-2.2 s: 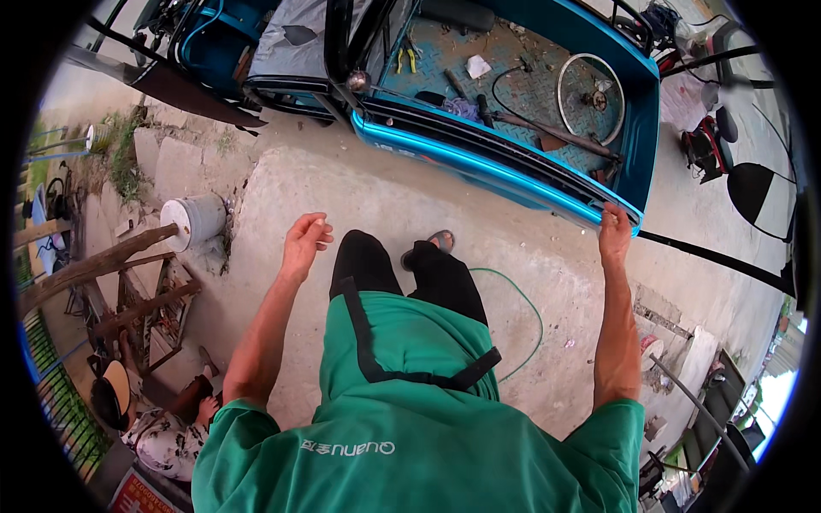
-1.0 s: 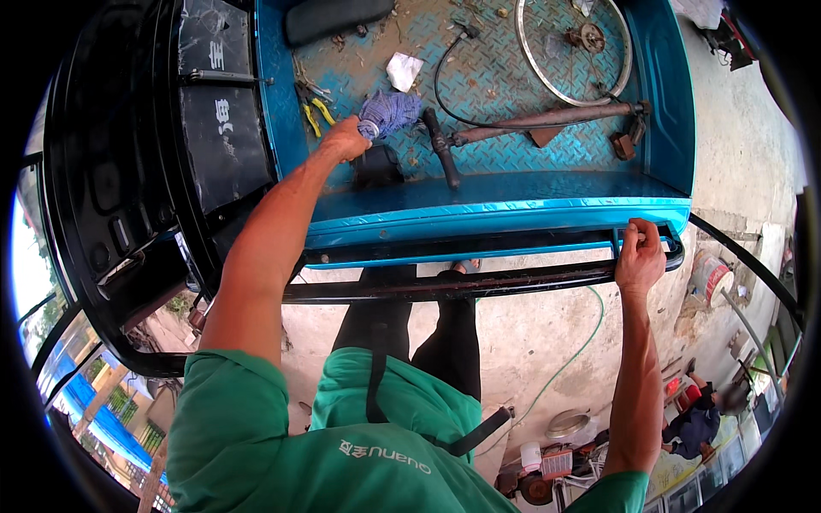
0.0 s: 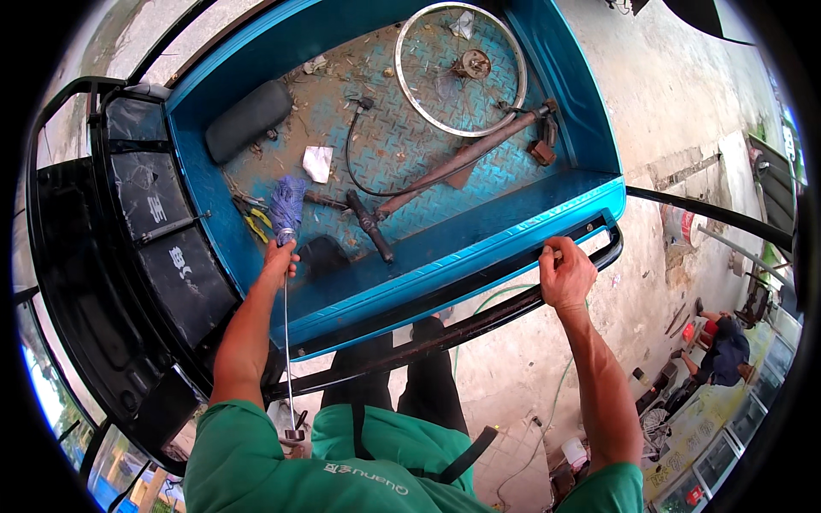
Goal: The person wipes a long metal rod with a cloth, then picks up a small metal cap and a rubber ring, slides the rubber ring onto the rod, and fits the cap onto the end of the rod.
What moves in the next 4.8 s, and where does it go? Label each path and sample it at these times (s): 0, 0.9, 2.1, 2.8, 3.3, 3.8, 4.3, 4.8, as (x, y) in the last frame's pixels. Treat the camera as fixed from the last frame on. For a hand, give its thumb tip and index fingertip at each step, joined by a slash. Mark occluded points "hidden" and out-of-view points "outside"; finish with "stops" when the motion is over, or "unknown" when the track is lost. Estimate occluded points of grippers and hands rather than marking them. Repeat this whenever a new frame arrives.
purple folded umbrella with metal shaft: (286, 223) (404, 195) (416, 177) stops
rusty thick-handled ratchet wrench: (326, 200) (326, 200) (327, 197) (330, 198) (446, 430) (435, 503) outside outside
small silver metal socket cap: hidden hidden hidden (394, 232) (487, 427) hidden hidden hidden
small crumpled off-white cloth: hidden hidden hidden hidden hidden (432, 497) outside outside
left hand: (294, 241)/(288, 244) (418, 213)/(405, 210) (341, 194)/(338, 206) (348, 210)/(355, 194) (468, 429)/(471, 411) (429, 512)/(438, 495) outside outside
right hand: (550, 247)/(552, 247) (552, 249)/(553, 246) (559, 250)/(557, 246) (543, 241)/(551, 237) (532, 418)/(532, 395) (459, 480)/(434, 478) (424, 500)/(403, 499) outside/(408, 509)

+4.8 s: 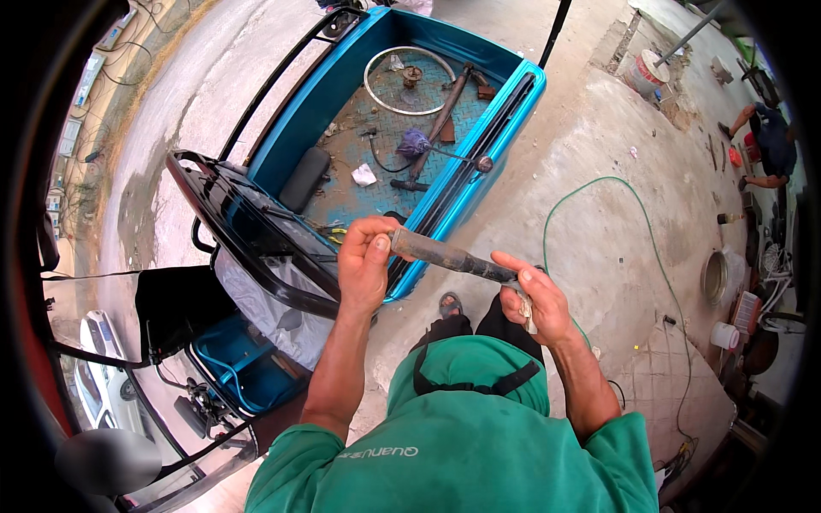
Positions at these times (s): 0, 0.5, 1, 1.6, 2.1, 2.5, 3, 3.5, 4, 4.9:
rusty thick-handled ratchet wrench: (452, 258) (479, 282) (486, 305) (497, 320) (496, 315) (511, 322) (519, 316) (524, 321) (519, 321) (517, 313)
small silver metal socket cap: hidden (540, 302) (536, 315) (555, 319) (550, 315) (570, 319) hidden hidden hidden hidden
small crumpled off-white cloth: (527, 312) (554, 334) (554, 338) hidden hidden hidden (569, 345) stops
left hand: (384, 241)/(389, 230) (411, 258)/(404, 256) (412, 275)/(412, 297) (412, 294)/(421, 315) (409, 303)/(416, 324) (420, 298)/(433, 321) (423, 316)/(433, 316) (432, 318)/(448, 314) (429, 299)/(441, 315) (431, 286)/(439, 314)
right hand: (527, 267)/(497, 257) (545, 283)/(508, 286) (544, 306)/(517, 297) (546, 328)/(538, 291) (560, 304)/(538, 292) (564, 328)/(558, 295) (580, 301)/(560, 285) (585, 298)/(562, 292) (574, 313)/(558, 299) (575, 305)/(557, 295)

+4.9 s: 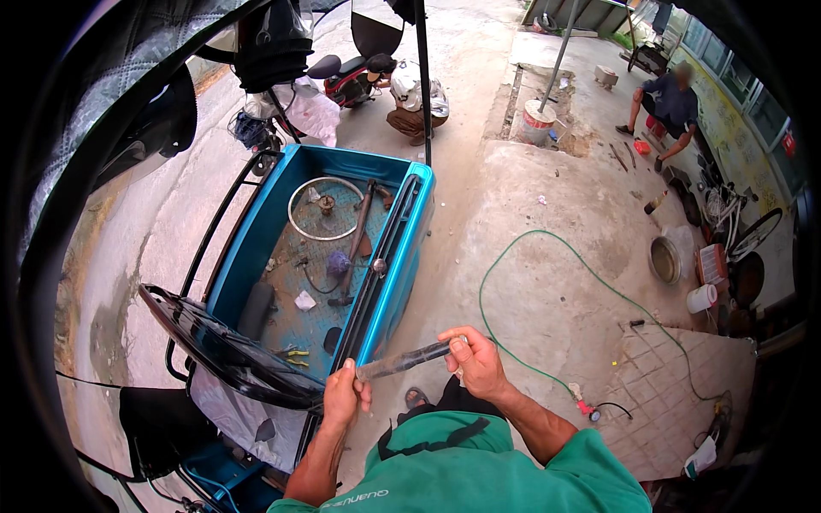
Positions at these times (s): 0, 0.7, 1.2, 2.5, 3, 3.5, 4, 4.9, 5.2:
left hand: (347, 362)/(361, 384) (345, 366)/(360, 380) (348, 370)/(363, 378) (349, 358)/(366, 371) (349, 361)/(364, 369) (351, 364)/(365, 377) (343, 365)/(358, 377) (344, 361)/(356, 364) (339, 351)/(361, 367)
right hand: (455, 341)/(442, 340) (456, 334)/(443, 334) (456, 334)/(441, 333) (463, 327)/(449, 326) (462, 326)/(448, 326) (461, 327)/(447, 327) (449, 334)/(436, 332) (454, 329)/(440, 327) (454, 328)/(440, 326)

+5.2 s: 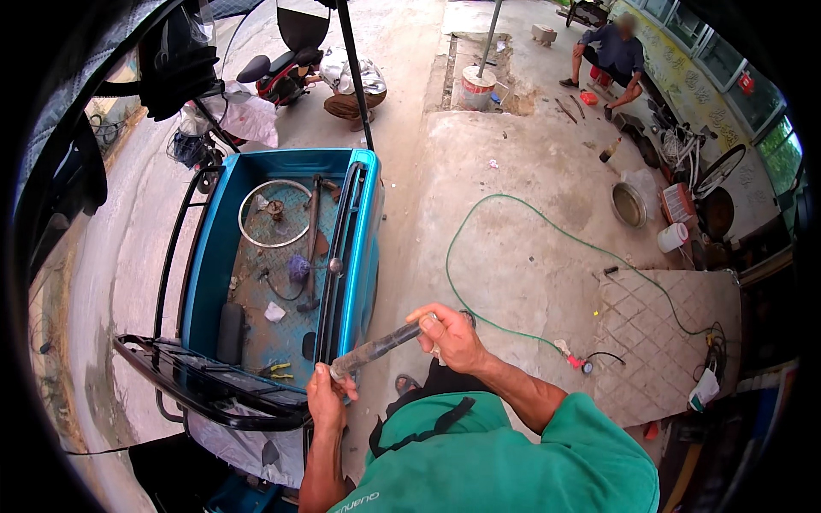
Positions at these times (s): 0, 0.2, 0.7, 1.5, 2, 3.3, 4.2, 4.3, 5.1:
rusty thick-handled ratchet wrench: (377, 348) (380, 345) (387, 340) (350, 354) (326, 349) (318, 323) (323, 342) (323, 343) (303, 357)
small silver metal socket cap: hidden hidden hidden (453, 305) (441, 304) (472, 346) (468, 378) (467, 378) (429, 362)
small crumpled off-white cloth: (437, 353) (441, 349) (447, 347) (462, 339) (460, 335) (483, 361) (479, 394) (479, 394) (445, 375)
left hand: (314, 365)/(340, 376) (323, 368)/(341, 375) (327, 354)/(341, 348) (314, 367)/(335, 376) (295, 371)/(321, 377) (303, 325)/(312, 333) (313, 344)/(319, 350) (313, 345)/(320, 350) (303, 290)/(306, 294)
right hand: (425, 320)/(409, 320) (430, 316)/(414, 317) (440, 311)/(425, 312) (456, 311)/(436, 282) (458, 309)/(433, 289) (478, 340)/(469, 341) (472, 373)/(467, 373) (471, 374)/(466, 373) (432, 354)/(426, 359)

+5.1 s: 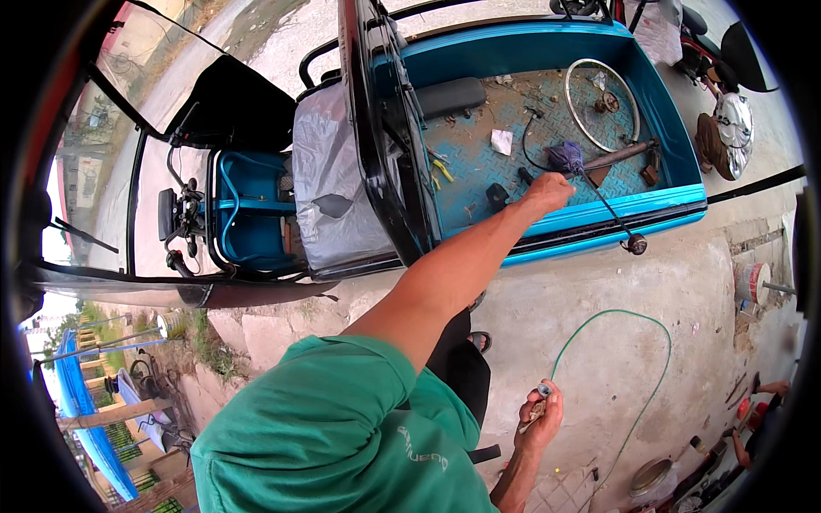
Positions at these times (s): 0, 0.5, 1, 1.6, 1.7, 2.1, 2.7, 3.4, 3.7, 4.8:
small silver metal socket cap: (544, 390) (575, 364) (447, 214) (282, 51) (290, 58) (301, 135) (291, 158) (290, 162) (289, 162) hidden
small crumpled off-white cloth: (534, 413) (562, 397) (427, 265) (288, 64) (298, 69) hidden hidden hidden hidden hidden
plastic-wrapped gray seat cushion: (336, 180) (336, 180) (360, 176) (342, 162) (336, 155) (348, 143) (344, 125) (344, 126) (346, 129) (348, 149)
left hand: (573, 191)/(566, 192) (363, 278)/(373, 278) (317, 228)/(322, 239) (297, 222)/(306, 232) (303, 217)/(307, 226) (314, 205)/(318, 207) (309, 209)/(308, 212) (341, 217)/(341, 221) (365, 240)/(366, 245) (235, 257)/(237, 257)
right hand: (557, 394)/(545, 383) (588, 372)/(579, 350) (425, 222)/(472, 194) (276, 44)/(285, 46) (287, 52)/(292, 54) (300, 135)/(303, 131) (294, 163)/(287, 154) (292, 166)/(288, 156) (291, 167)/(286, 157) (285, 174)/(285, 166)

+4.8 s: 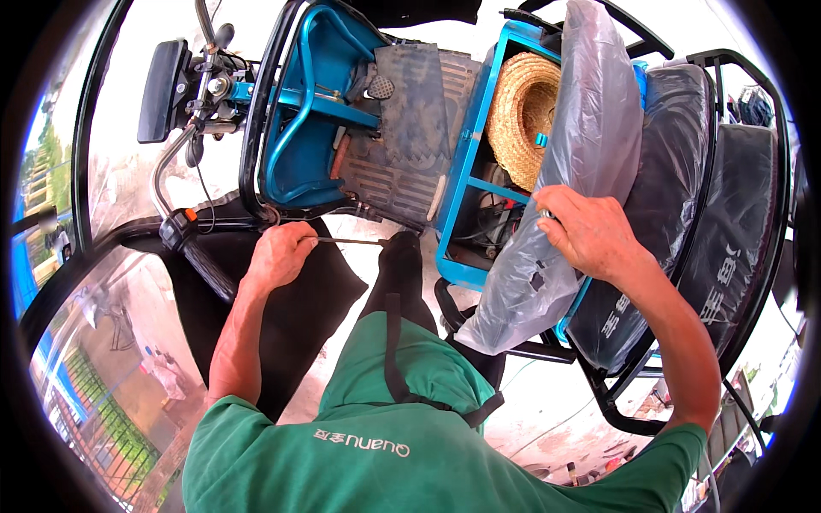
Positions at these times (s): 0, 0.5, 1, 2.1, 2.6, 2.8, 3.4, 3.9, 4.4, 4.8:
small silver metal socket cap: hidden hidden (560, 418) (558, 512) outside outside outside outside outside outside
small crumpled off-white cloth: hidden hidden (544, 436) (550, 512) outside outside outside outside (623, 507) (621, 507)
long thin metal rod with ribbed head: (344, 240) (366, 133) (487, 390) (598, 489) (598, 508) outside outside (638, 507) (648, 496) (646, 495)
plastic-wrapped gray seat cushion: (571, 180) (533, 180) (533, 180) (533, 180) hidden hidden hidden hidden hidden hidden
left hand: (313, 238)/(312, 233) (275, 197)/(293, 199) (440, 377)/(447, 369) (582, 493)/(577, 492) outside/(570, 512) outside outside outside (626, 507)/(626, 505) (623, 507)/(623, 506)
right hand: (547, 226)/(549, 208) (498, 197)/(495, 196) (563, 425)/(568, 409) outside/(560, 511) outside outside outside outside outside outside

